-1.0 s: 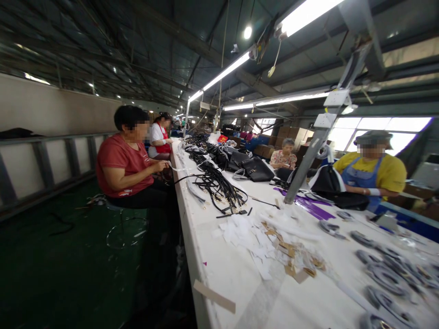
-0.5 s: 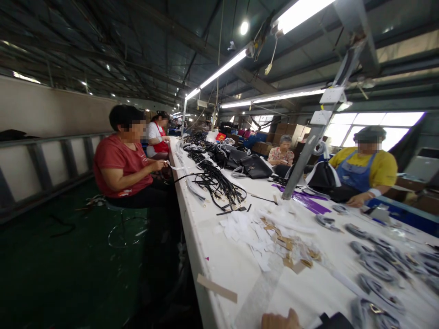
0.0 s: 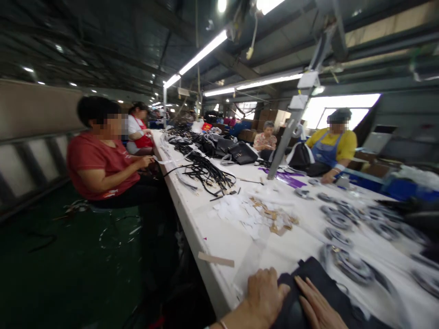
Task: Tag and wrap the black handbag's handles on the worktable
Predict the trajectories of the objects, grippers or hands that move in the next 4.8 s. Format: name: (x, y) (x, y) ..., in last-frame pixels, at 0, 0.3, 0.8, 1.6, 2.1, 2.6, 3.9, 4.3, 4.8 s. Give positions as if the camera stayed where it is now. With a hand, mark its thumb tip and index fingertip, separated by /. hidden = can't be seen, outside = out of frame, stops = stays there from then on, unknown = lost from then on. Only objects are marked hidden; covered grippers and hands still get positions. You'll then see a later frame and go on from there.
black handbag with coiled strap: (319, 306) outside outside outside outside outside outside outside outside
left hand: (284, 286)/(275, 278) (281, 276)/(273, 277) (290, 268)/(287, 269) (286, 254)/(289, 263) (297, 271)/(295, 271) (303, 263)/(302, 261) (290, 283)/(283, 283) (294, 293)/(281, 291) (295, 282)/(285, 286)

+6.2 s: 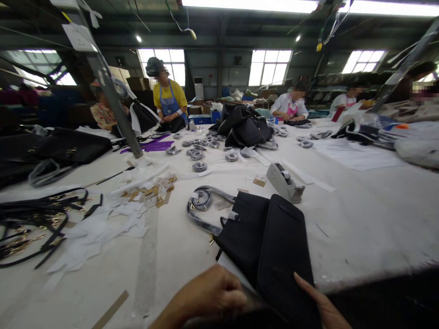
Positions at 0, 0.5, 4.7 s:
black handbag with coiled strap: (268, 249) (266, 246) (305, 217)
left hand: (243, 290)/(241, 301) (221, 223)/(229, 221) (296, 175)/(293, 170)
right hand: (290, 275)/(275, 282) (291, 275)/(277, 281) (336, 251)/(312, 240)

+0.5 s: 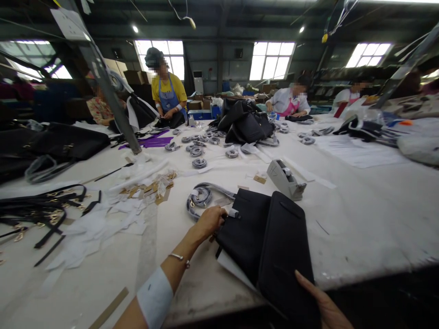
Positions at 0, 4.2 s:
black handbag with coiled strap: (266, 245) (307, 216)
left hand: (221, 222)/(228, 220) (299, 174)/(296, 168)
right hand: (291, 274)/(277, 279) (338, 251)/(313, 240)

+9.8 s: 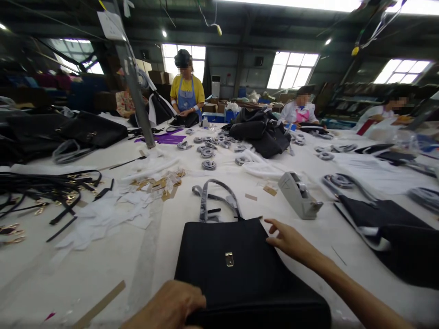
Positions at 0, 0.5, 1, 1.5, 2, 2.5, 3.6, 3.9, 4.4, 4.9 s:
black handbag with gold clasp: (240, 272) (240, 283) (224, 259) (231, 264) (233, 263) (232, 263) (233, 264) (234, 265) (233, 265) (238, 260)
left hand: outside/(202, 321) outside/(203, 312) (195, 259)/(194, 261) (211, 224)/(212, 214) (214, 231)/(220, 228) (215, 228)/(218, 227) (216, 230)/(222, 226) (215, 227)/(219, 225) (215, 227)/(219, 225) (217, 224)/(219, 224)
right hand: (267, 236)/(262, 221) (216, 226)/(221, 225) (221, 200)/(221, 195) (225, 215)/(221, 213) (229, 233)/(227, 231) (225, 224)/(227, 213) (222, 224)/(226, 220) (226, 243)/(227, 238) (230, 242)/(225, 242) (242, 239)/(232, 231)

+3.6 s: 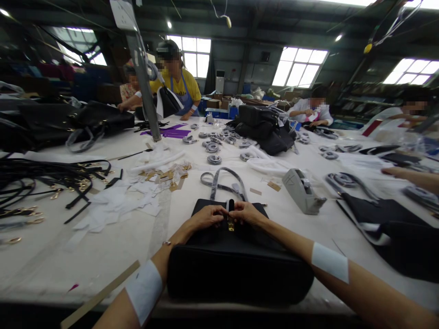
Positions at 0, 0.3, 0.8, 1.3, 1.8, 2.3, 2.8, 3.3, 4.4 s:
black handbag with gold clasp: (238, 251) (239, 252) (238, 252) (243, 248) (250, 249) (249, 242) stops
left hand: (222, 219)/(228, 217) (221, 217)/(225, 216) (222, 217)/(225, 216) (223, 214)/(225, 214) (209, 197)/(206, 198) (232, 159)/(227, 162) (232, 184)/(236, 185) (241, 194)/(242, 194) (239, 199)/(236, 199)
right hand: (229, 214)/(232, 211) (233, 231)/(233, 227) (236, 231)/(231, 231) (253, 224)/(243, 218) (224, 223)/(218, 221) (222, 228)/(217, 226) (222, 224)/(218, 223) (222, 225)/(218, 224) (225, 232)/(221, 228)

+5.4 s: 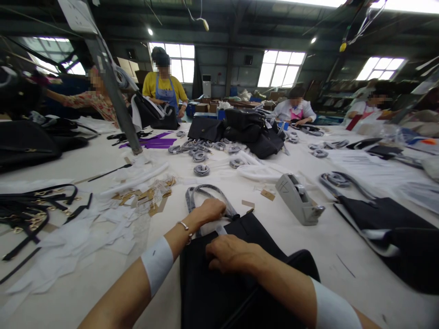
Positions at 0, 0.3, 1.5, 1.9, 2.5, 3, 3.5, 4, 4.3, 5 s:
black handbag with gold clasp: (241, 278) (241, 278) (243, 276) (243, 274) (242, 275) (237, 265) (235, 260) (229, 247) stops
left hand: (220, 217)/(223, 217) (223, 212)/(224, 213) (231, 222)/(230, 223) (228, 225)/(229, 226) (223, 215)/(225, 215) (199, 208)/(192, 196) (197, 204)/(195, 195) (194, 192)/(194, 192) (196, 190)/(197, 196) (192, 189)/(192, 197)
right hand: (213, 268)/(209, 263) (213, 268)/(210, 263) (213, 269)/(210, 263) (214, 268)/(210, 264) (230, 239)/(227, 239) (227, 213)/(230, 204) (236, 206)/(232, 202) (221, 187)/(216, 179) (217, 188)/(208, 181) (214, 190)/(212, 187)

